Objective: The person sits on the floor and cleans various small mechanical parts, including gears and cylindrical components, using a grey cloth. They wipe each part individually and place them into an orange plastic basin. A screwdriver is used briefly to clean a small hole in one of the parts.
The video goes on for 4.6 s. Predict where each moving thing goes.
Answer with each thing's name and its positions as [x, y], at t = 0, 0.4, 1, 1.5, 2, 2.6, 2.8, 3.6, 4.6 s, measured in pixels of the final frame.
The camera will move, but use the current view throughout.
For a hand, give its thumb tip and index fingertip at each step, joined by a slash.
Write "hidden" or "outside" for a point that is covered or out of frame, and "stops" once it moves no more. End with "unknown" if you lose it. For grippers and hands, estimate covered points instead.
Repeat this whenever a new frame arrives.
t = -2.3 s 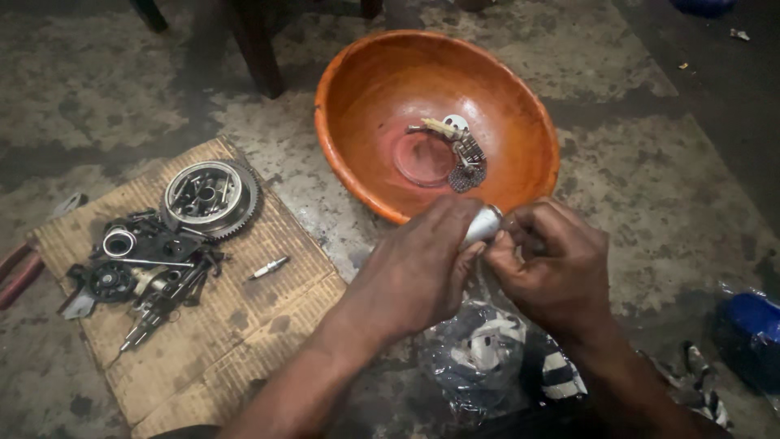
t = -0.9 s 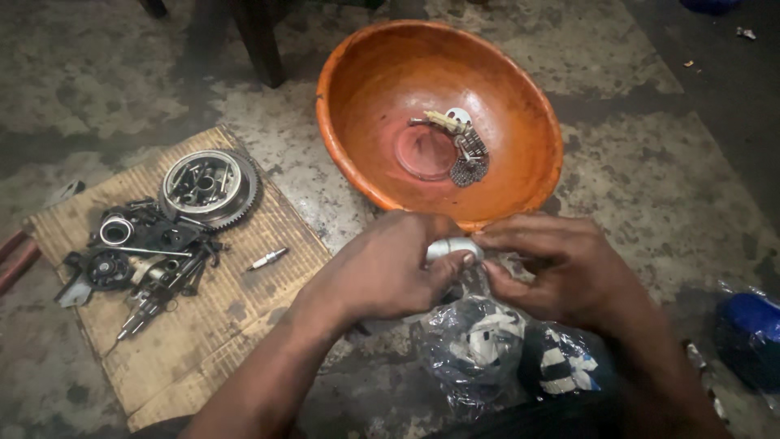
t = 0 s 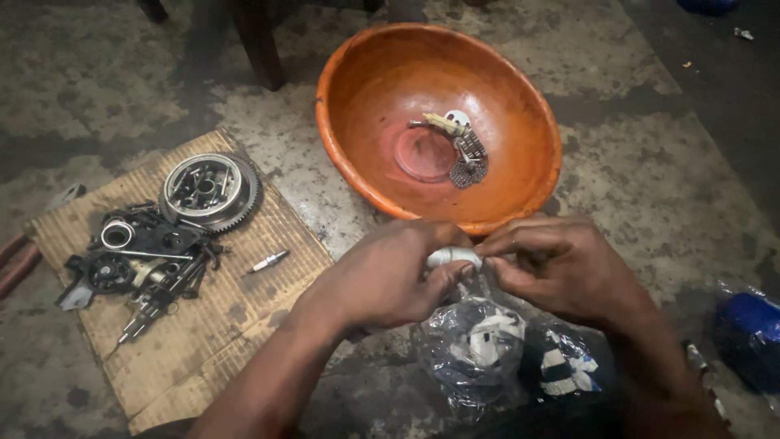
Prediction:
silver metal cylindrical sleeve: [453, 257] [455, 255] [453, 247] [449, 250] [451, 255] [449, 254] [449, 256] [449, 263] [487, 288]
small green-handled screwdriver: [524, 260] [522, 259] [514, 258] [517, 246] [513, 241] [516, 246] [507, 249] [507, 246] [517, 247]
grey cloth: hidden hidden hidden hidden [351, 218] [349, 212] [353, 217] [357, 216] [378, 219]
left hand: [456, 271]/[460, 250] [457, 271]/[458, 250] [453, 264]/[467, 240] [447, 262]/[459, 239] [443, 257]/[454, 248] [444, 254]/[454, 245] [433, 263]/[458, 258] [433, 265]/[450, 254] [458, 283]/[481, 277]
right hand: [498, 269]/[483, 248] [489, 271]/[478, 250] [489, 264]/[476, 245] [478, 268]/[473, 243] [473, 259]/[472, 250] [478, 266]/[467, 239] [477, 279]/[465, 261] [481, 268]/[472, 255] [498, 276]/[484, 272]

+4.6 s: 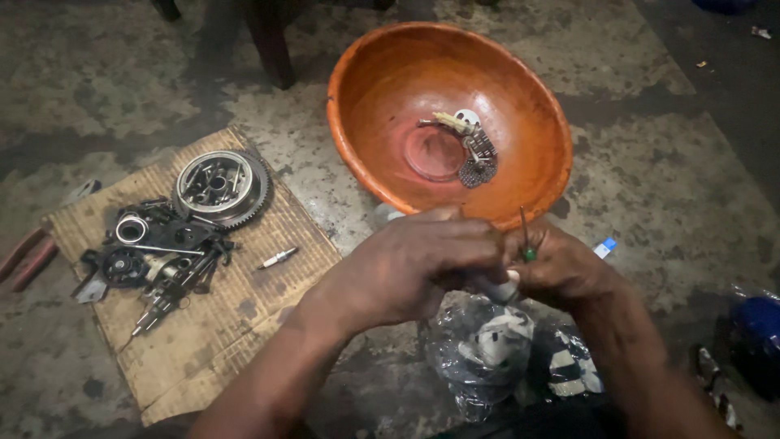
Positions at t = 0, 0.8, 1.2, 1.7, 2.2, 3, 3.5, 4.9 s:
silver metal cylindrical sleeve: [497, 287] [438, 239] [443, 248] [444, 246] [443, 248] [450, 234] [447, 241] [454, 248]
small green-handled screwdriver: [526, 246] [504, 247] [497, 237] [497, 239] [498, 238] [521, 229] [507, 238] [518, 242]
grey cloth: [388, 217] [401, 293] hidden hidden hidden [420, 281] hidden hidden
left hand: [467, 281]/[491, 276] [455, 267]/[451, 232] [447, 265]/[454, 245] [448, 264]/[451, 247] [454, 268]/[452, 250] [463, 261]/[464, 227] [438, 250]/[456, 230] [447, 254]/[467, 239]
right hand: [507, 275]/[493, 271] [468, 261]/[458, 248] [465, 258]/[457, 250] [462, 256]/[454, 247] [464, 260]/[458, 255] [487, 252]/[473, 240] [471, 264]/[464, 242] [484, 258]/[474, 246]

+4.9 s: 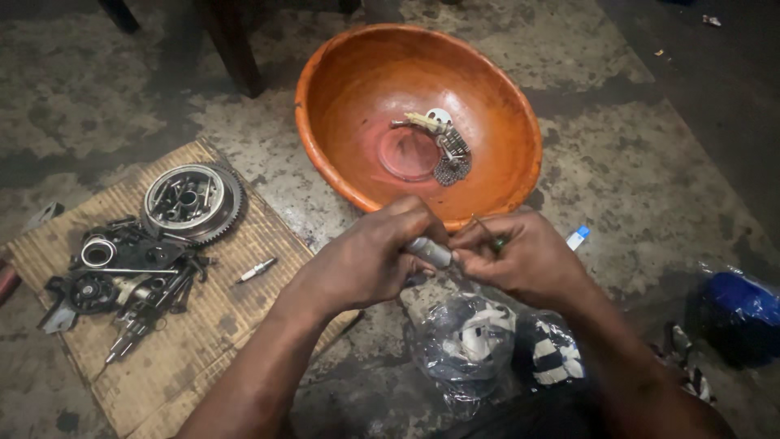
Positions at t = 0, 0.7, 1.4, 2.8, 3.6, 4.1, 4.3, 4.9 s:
silver metal cylindrical sleeve: [430, 252] [432, 258] [422, 231] [410, 232] [436, 234] [436, 230] [440, 214] [424, 218]
small green-handled screwdriver: [494, 241] [500, 243] [485, 257] hidden [503, 228] hidden hidden hidden
grey cloth: hidden hidden [397, 286] [393, 291] [405, 304] [408, 303] [411, 299] [408, 294]
left hand: [424, 259]/[442, 242] [421, 265]/[444, 253] [431, 252]/[434, 222] [429, 253]/[428, 222] [429, 212]/[455, 228] [437, 218]/[444, 209] [439, 223]/[446, 195] [437, 222]/[439, 193]
right hand: [462, 259]/[451, 248] [464, 271]/[463, 265] [451, 277]/[458, 278] [455, 243]/[455, 253] [467, 216]/[460, 204] [483, 207]/[453, 189] [474, 214]/[459, 188] [472, 223]/[457, 200]

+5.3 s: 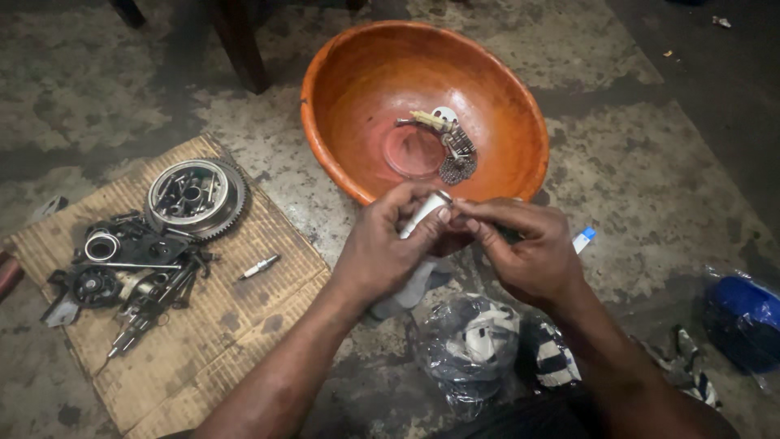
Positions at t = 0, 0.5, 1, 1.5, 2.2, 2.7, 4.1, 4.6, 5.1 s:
silver metal cylindrical sleeve: [425, 216] [421, 248] [412, 226] [413, 225] [422, 219] [427, 223] [469, 188] [468, 189] [357, 157]
small green-handled screwdriver: [506, 229] [469, 252] hidden hidden [476, 222] [477, 222] hidden [507, 209] [427, 292]
grey cloth: [406, 290] [387, 301] [393, 286] [395, 283] [406, 270] hidden [387, 237] [400, 287] [377, 236]
left hand: [446, 216]/[444, 196] [444, 264]/[444, 237] [443, 227]/[436, 229] [440, 225]/[433, 226] [433, 237]/[424, 213] [440, 242]/[426, 222] [353, 174]/[366, 171] [439, 220]/[433, 182] [347, 156]/[361, 151]
right hand: [471, 228]/[459, 208] [450, 268]/[445, 240] [545, 196]/[573, 171] [529, 202]/[600, 173] [454, 242]/[445, 210] [454, 238]/[452, 218] [495, 202]/[480, 186] [503, 185]/[476, 201] [423, 254]/[411, 255]

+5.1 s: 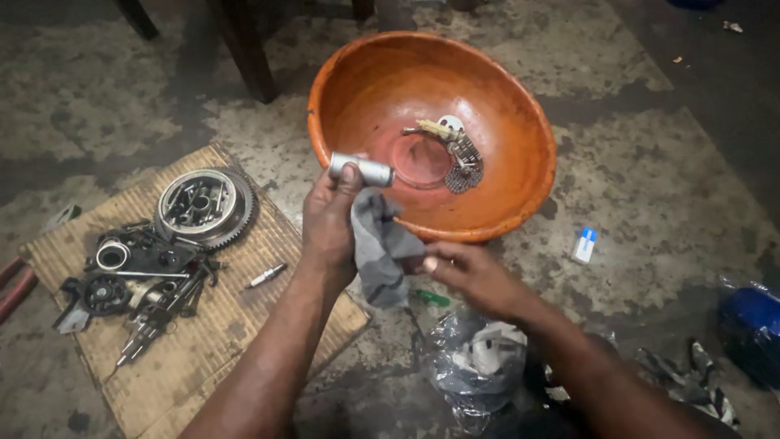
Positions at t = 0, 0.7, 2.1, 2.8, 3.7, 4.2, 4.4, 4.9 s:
silver metal cylindrical sleeve: [362, 171] [414, 204] [408, 239] [415, 269] [417, 250] [418, 245] [407, 265] [310, 189]
grey cloth: [381, 248] [491, 243] [459, 267] [442, 286] [417, 324] [421, 324] [430, 286] [437, 307]
left hand: [352, 170]/[366, 165] [416, 225]/[430, 183] [426, 258]/[433, 239] [429, 287]/[425, 276] [370, 172]/[405, 193] [377, 166]/[414, 182] [359, 162]/[394, 194] [239, 129]/[266, 124]
right hand: [427, 265]/[416, 265] [500, 200]/[489, 202] [474, 263]/[463, 246] [440, 321]/[436, 292] [428, 307]/[434, 274] [431, 296]/[422, 257] [411, 337]/[408, 256] [468, 312]/[434, 273]

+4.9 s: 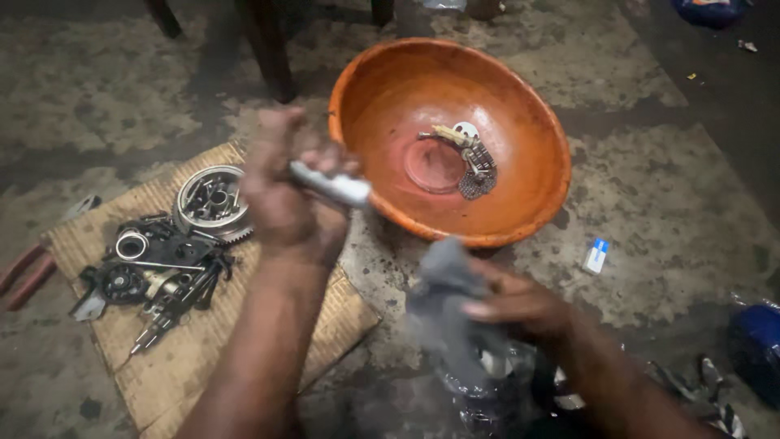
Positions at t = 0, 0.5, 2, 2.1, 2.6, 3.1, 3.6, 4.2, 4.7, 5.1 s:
silver metal cylindrical sleeve: [331, 184] [405, 221] [445, 128] stops
grey cloth: [448, 307] [441, 276] [453, 245] [450, 239] [460, 254] [490, 317] [480, 261] [499, 280] [505, 258] [497, 284]
spark plug: [276, 271] [276, 271] [276, 271] [276, 271] [276, 271] [313, 251] [353, 230] [523, 267] [489, 209] [505, 228]
left hand: [267, 122]/[292, 118] [388, 179]/[376, 161] [444, 201]/[439, 210] [411, 176]/[406, 210] [474, 230]/[476, 222] [283, 265]/[272, 257] [352, 248]/[359, 233] [489, 279]/[520, 256] [478, 244]/[493, 201] [488, 256]/[511, 209]
right hand: [480, 314]/[446, 274] [473, 259]/[463, 232] [476, 233]/[463, 235] [501, 211]/[473, 229] [533, 212]/[536, 220] [522, 289]/[504, 278] [509, 244]/[483, 229] [494, 237]/[477, 228] [541, 225]/[522, 201] [523, 207]/[502, 214]

